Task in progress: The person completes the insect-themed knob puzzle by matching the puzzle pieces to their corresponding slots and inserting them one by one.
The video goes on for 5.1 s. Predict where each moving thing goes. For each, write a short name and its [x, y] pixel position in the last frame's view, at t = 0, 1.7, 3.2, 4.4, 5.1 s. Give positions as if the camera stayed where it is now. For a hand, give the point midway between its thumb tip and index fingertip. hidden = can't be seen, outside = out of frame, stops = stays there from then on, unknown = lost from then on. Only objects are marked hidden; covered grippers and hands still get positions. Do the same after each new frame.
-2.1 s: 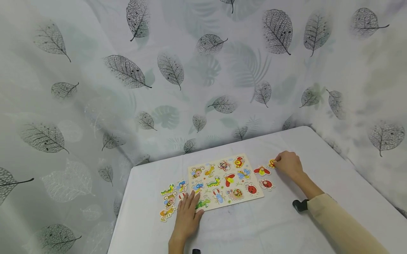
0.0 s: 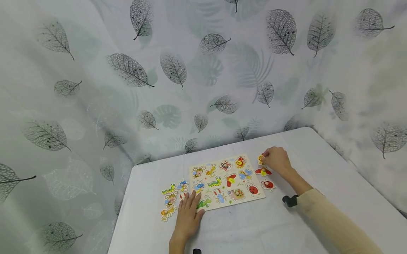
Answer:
yellow and red bee puzzle piece: [262, 159] [251, 161] [239, 162] stops
right hand: [265, 158] [254, 160] [244, 161] stops

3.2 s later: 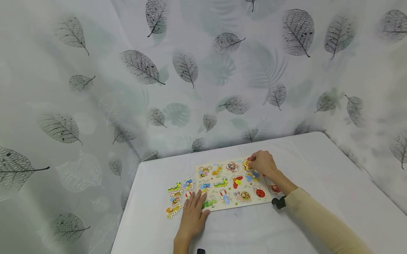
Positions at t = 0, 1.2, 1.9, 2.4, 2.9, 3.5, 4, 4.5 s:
right hand: [252, 163] [249, 163] [250, 163] [250, 164] [259, 164] [269, 171] [274, 174] [275, 175]

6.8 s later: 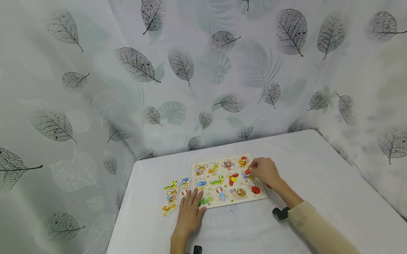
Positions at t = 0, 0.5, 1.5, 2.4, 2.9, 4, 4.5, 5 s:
red-winged firefly puzzle piece: [249, 172] [246, 173] [241, 176] [234, 179] stops
right hand: [252, 170] [249, 171] [243, 174] [237, 176] [234, 178] [233, 178] [234, 178] [244, 174]

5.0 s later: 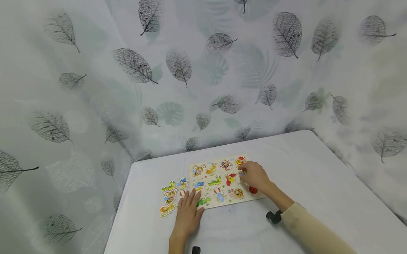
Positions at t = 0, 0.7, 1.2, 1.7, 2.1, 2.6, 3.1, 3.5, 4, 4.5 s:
red ladybug puzzle piece: [268, 185] [268, 185] [267, 186] [266, 185] [265, 182] [261, 185] [255, 188] [253, 189] stops
right hand: [241, 174] [263, 178] [268, 186] [269, 184] [267, 182] [262, 184] [257, 187] [256, 188] stops

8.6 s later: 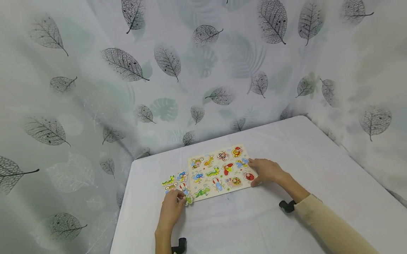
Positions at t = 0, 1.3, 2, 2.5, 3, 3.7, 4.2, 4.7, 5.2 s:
green grasshopper puzzle piece: [187, 200] [200, 189] stops
left hand: [187, 199] [197, 189] [199, 188] [201, 188] [200, 189] [200, 189] [188, 193] [168, 197] [166, 197]

